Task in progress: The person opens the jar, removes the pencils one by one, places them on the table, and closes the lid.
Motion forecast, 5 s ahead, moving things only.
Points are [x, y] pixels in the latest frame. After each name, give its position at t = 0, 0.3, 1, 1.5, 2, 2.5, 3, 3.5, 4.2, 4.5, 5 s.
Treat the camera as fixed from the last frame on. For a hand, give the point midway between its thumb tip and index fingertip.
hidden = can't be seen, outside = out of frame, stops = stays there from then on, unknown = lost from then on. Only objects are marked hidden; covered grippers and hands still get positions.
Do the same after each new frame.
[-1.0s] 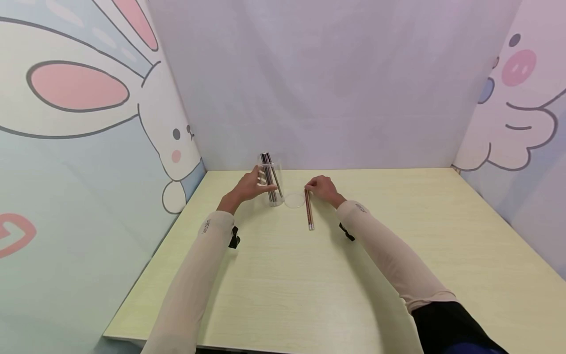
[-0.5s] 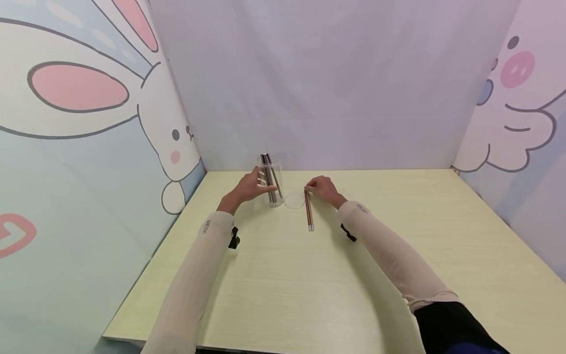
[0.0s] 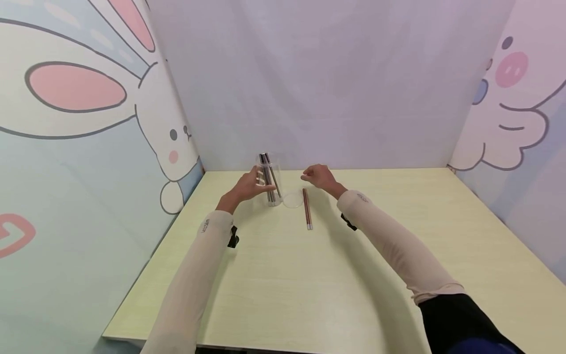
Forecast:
black pencil: [273, 177] [273, 177] [273, 177] [273, 177] [273, 177] [273, 177] [273, 178] [273, 178] [271, 174] [272, 166] [272, 153]
right hand: [303, 176] [301, 167] [287, 152] [275, 148] [265, 151] [263, 155] [263, 156] [263, 156] [264, 145] [266, 137] [268, 121]

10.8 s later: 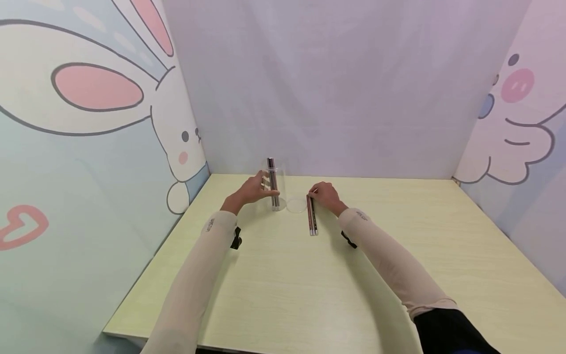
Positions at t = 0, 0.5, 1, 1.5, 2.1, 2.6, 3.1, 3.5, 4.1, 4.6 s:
right hand: [310, 195] [313, 192] [310, 175] [296, 158] [278, 153] [273, 157] [270, 160] [271, 161] [270, 159] [274, 149]

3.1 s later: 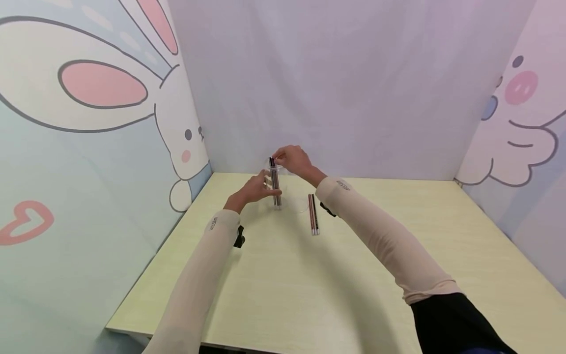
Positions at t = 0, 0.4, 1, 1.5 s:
right hand: [273, 159] [274, 160] [273, 158] [277, 148]

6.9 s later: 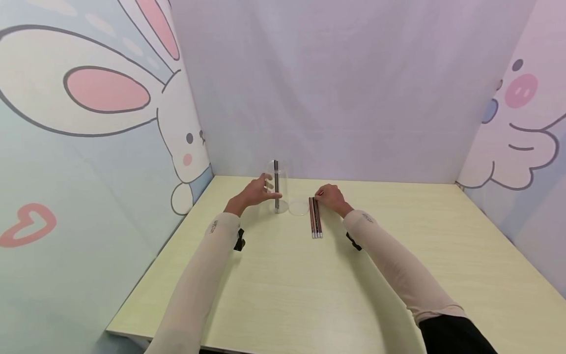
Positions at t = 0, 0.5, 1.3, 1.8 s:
right hand: [317, 197] [318, 189] [301, 162] [284, 158]

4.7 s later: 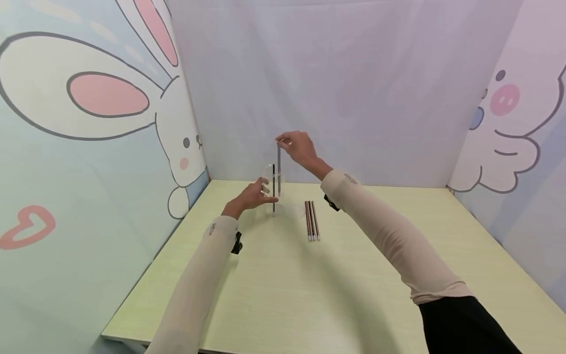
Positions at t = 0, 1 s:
blue-gray striped pencil: [279, 169] [281, 143]
right hand: [276, 140] [282, 111]

